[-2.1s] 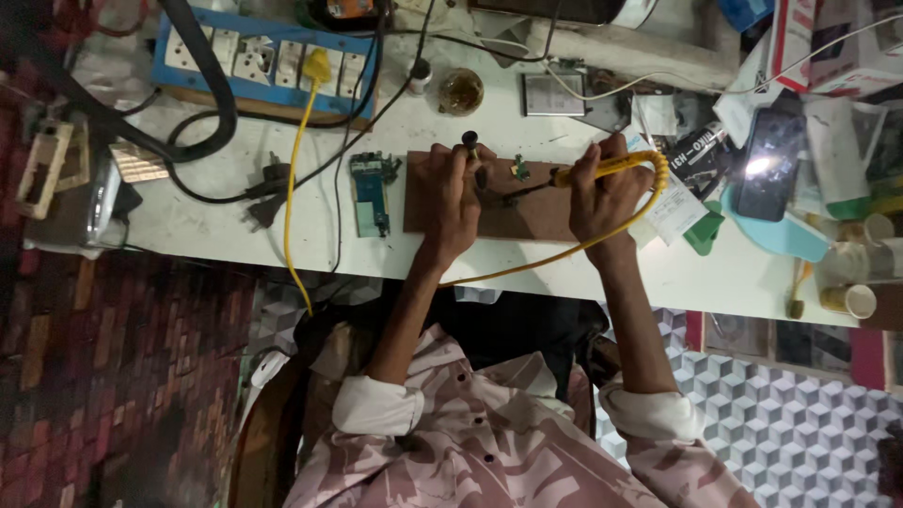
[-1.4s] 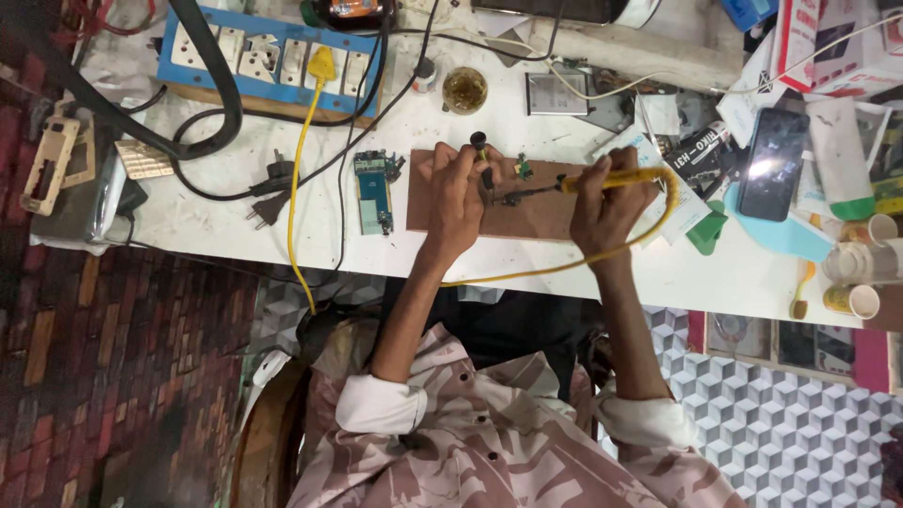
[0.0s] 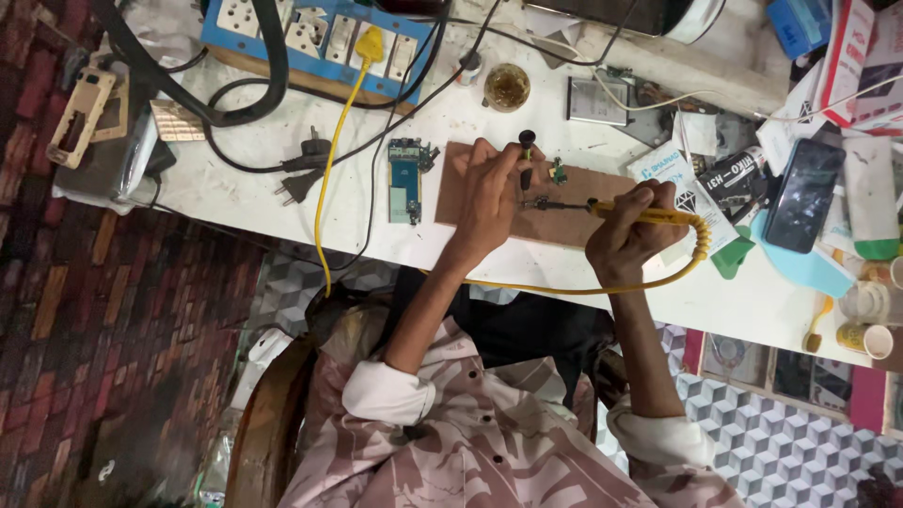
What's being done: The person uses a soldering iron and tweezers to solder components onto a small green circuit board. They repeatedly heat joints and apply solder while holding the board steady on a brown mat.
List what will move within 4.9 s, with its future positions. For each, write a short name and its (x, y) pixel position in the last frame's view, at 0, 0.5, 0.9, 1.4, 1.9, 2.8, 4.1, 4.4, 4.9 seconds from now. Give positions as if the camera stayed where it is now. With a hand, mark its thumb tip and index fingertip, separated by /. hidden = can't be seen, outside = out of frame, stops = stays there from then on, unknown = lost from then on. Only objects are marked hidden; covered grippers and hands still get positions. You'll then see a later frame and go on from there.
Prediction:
yellow soldering iron: (608, 209) (616, 211) (614, 122) (581, 124) (583, 122) (576, 127) (666, 196) (647, 200) (646, 200)
left hand: (508, 174)/(537, 150) (514, 170)/(536, 154) (511, 171)/(530, 160) (518, 158)/(534, 157) (523, 160)/(535, 157) (525, 167)/(535, 159) (530, 147)/(544, 148) stops
right hand: (646, 183)/(633, 205) (668, 196)/(645, 210) (632, 131)/(628, 124) (591, 140)/(584, 118) (593, 136)/(584, 117) (592, 141)/(580, 119) (730, 191)/(688, 199) (703, 193)/(673, 199) (704, 196)/(664, 198)

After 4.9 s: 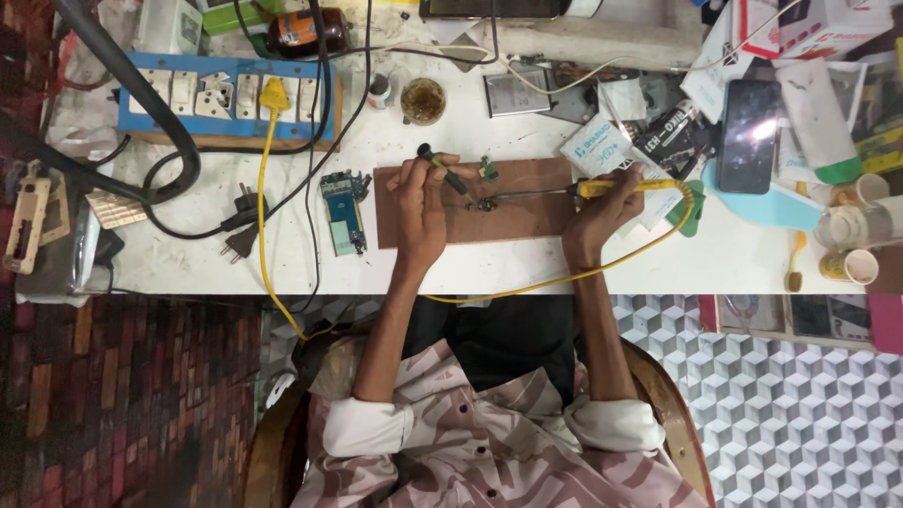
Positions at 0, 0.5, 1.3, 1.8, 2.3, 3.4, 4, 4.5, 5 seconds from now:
yellow soldering iron: (588, 188) (585, 175) (572, 197) (566, 195) (562, 188) (563, 182) (572, 177) (578, 167) (579, 164)
black and green precision screwdriver: (450, 175) (446, 180) (440, 185) (428, 182) (420, 177) (421, 175) (444, 168) (845, 363) (777, 387)
left hand: (438, 166)/(454, 168) (435, 168)/(450, 169) (420, 173)/(439, 163) (410, 172)/(427, 164) (403, 169)/(419, 162) (407, 169)/(423, 161) (430, 157)/(450, 158) (814, 309)/(846, 317) (749, 359)/(769, 361)
right hand: (640, 172)/(607, 182) (635, 151)/(606, 164) (616, 169)/(591, 182) (608, 170)/(579, 183) (601, 168)/(575, 181) (606, 166)/(581, 180) (613, 157)/(582, 174) (621, 142)/(589, 157) (620, 142)/(589, 162)

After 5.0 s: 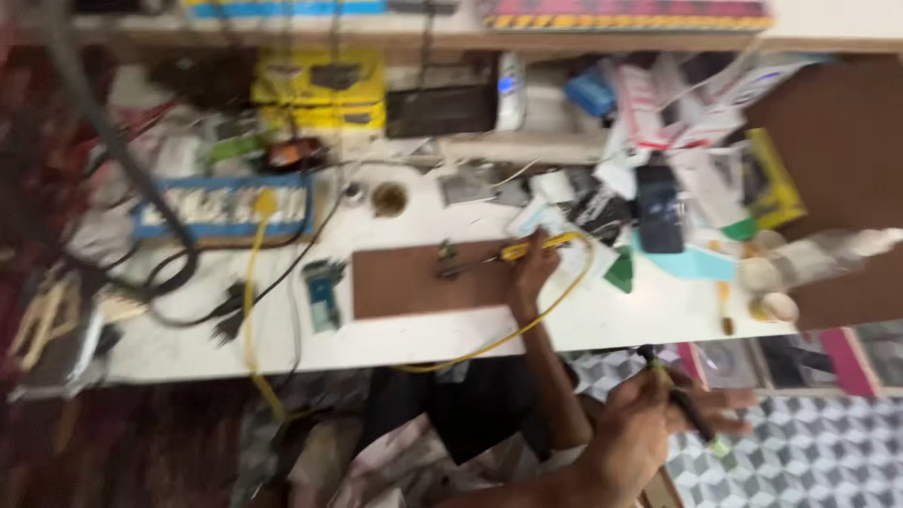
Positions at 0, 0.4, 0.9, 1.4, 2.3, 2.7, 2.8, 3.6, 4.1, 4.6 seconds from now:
yellow soldering iron: (512, 251) (507, 258) (537, 253) (530, 261) (511, 268) (514, 259) (527, 264) (508, 271) (506, 269) (511, 275)
black and green precision screwdriver: (686, 405) (366, 288) (408, 268) (431, 286) (401, 277) (406, 283) (405, 284) (380, 262) (380, 260) (393, 269)
left hand: (656, 383)/(677, 385) (358, 285)/(382, 282) (427, 276)/(429, 253) (442, 295)/(439, 272) (411, 277)/(408, 270) (417, 294)/(408, 263) (405, 289)/(400, 260) (368, 248)/(384, 264) (369, 250)/(391, 259) (386, 259)/(405, 260)
right hand: (540, 230)/(521, 248) (543, 239)/(523, 253) (566, 252)/(538, 254) (570, 256)/(542, 261) (551, 253)/(525, 263) (556, 250)/(536, 258) (557, 251)/(537, 260) (547, 252)/(525, 264) stops

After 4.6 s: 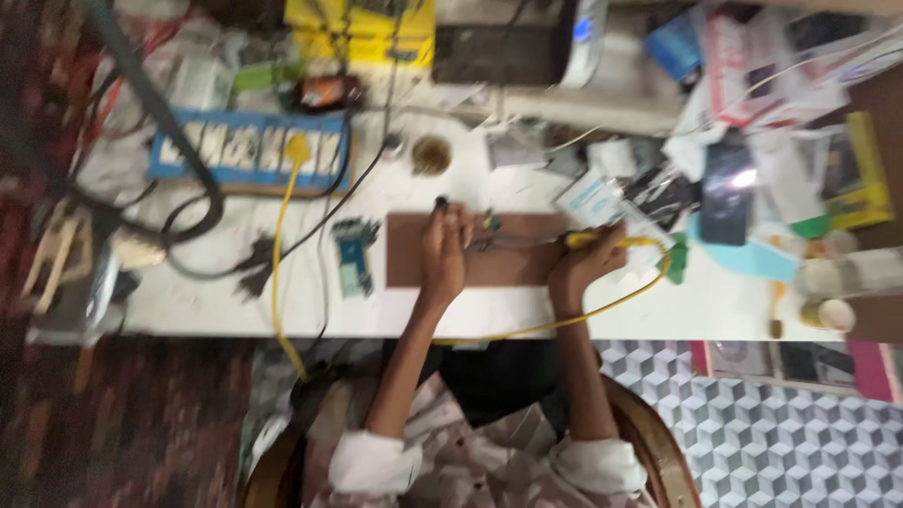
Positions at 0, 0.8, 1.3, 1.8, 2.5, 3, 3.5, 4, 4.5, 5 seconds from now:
left hand: (450, 211)/(468, 214) (455, 213)/(472, 216) (460, 217)/(473, 226) (457, 218)/(469, 230) (459, 219)/(474, 227) (460, 219)/(477, 223) (463, 223)/(481, 229) (464, 211)/(481, 218) stops
right hand: (625, 222)/(597, 231) (618, 222)/(587, 232) (615, 221)/(584, 232) (617, 222)/(588, 232) (617, 222)/(586, 232) (619, 223)/(586, 235) (624, 228)/(592, 238) (601, 225)/(618, 227) (627, 221)/(594, 231) (623, 219)/(590, 231)

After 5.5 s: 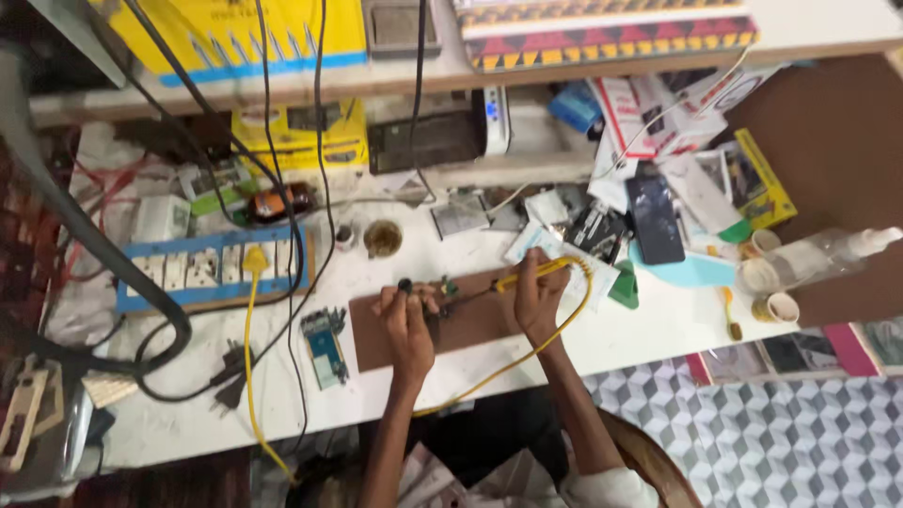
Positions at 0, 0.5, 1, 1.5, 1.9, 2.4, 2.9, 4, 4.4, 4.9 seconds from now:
yellow soldering iron: (508, 282) (485, 285) (468, 281) (463, 285) (459, 281) (456, 286) (458, 287) (520, 261) (459, 238) (450, 245)
right hand: (530, 252)/(522, 273) (472, 274)/(481, 274) (461, 282)/(456, 284) (445, 285)/(466, 274) (437, 286)/(456, 275) (444, 277)/(461, 280) (436, 281)/(464, 287) (542, 266)/(534, 261) (472, 240)/(468, 231) (455, 253)/(449, 242)

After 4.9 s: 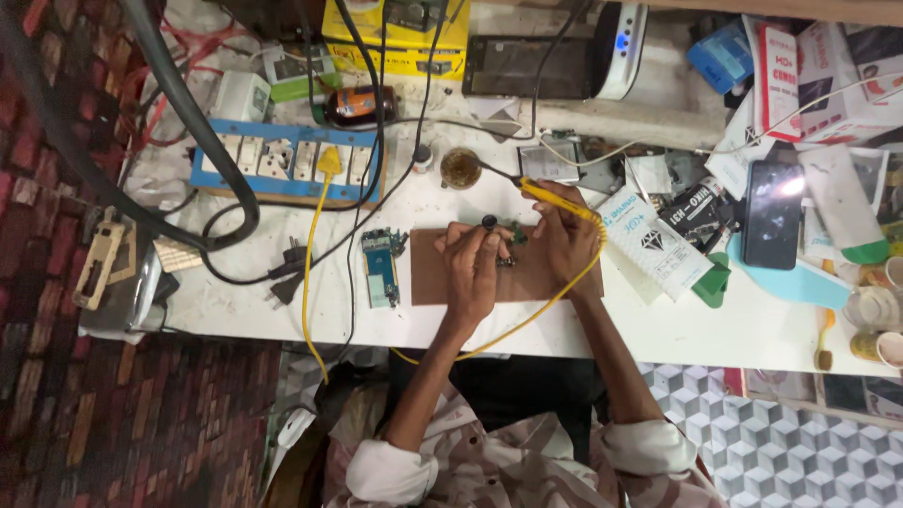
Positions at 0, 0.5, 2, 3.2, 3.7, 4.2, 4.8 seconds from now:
yellow soldering iron: (538, 192) (517, 198) (520, 200) (622, 247) (602, 249) stops
right hand: (542, 201)/(537, 187) (523, 212)/(520, 188) (530, 212)/(519, 190) (666, 242)/(638, 250) (650, 225)/(626, 236) (643, 226)/(622, 237) (640, 235)/(622, 244)

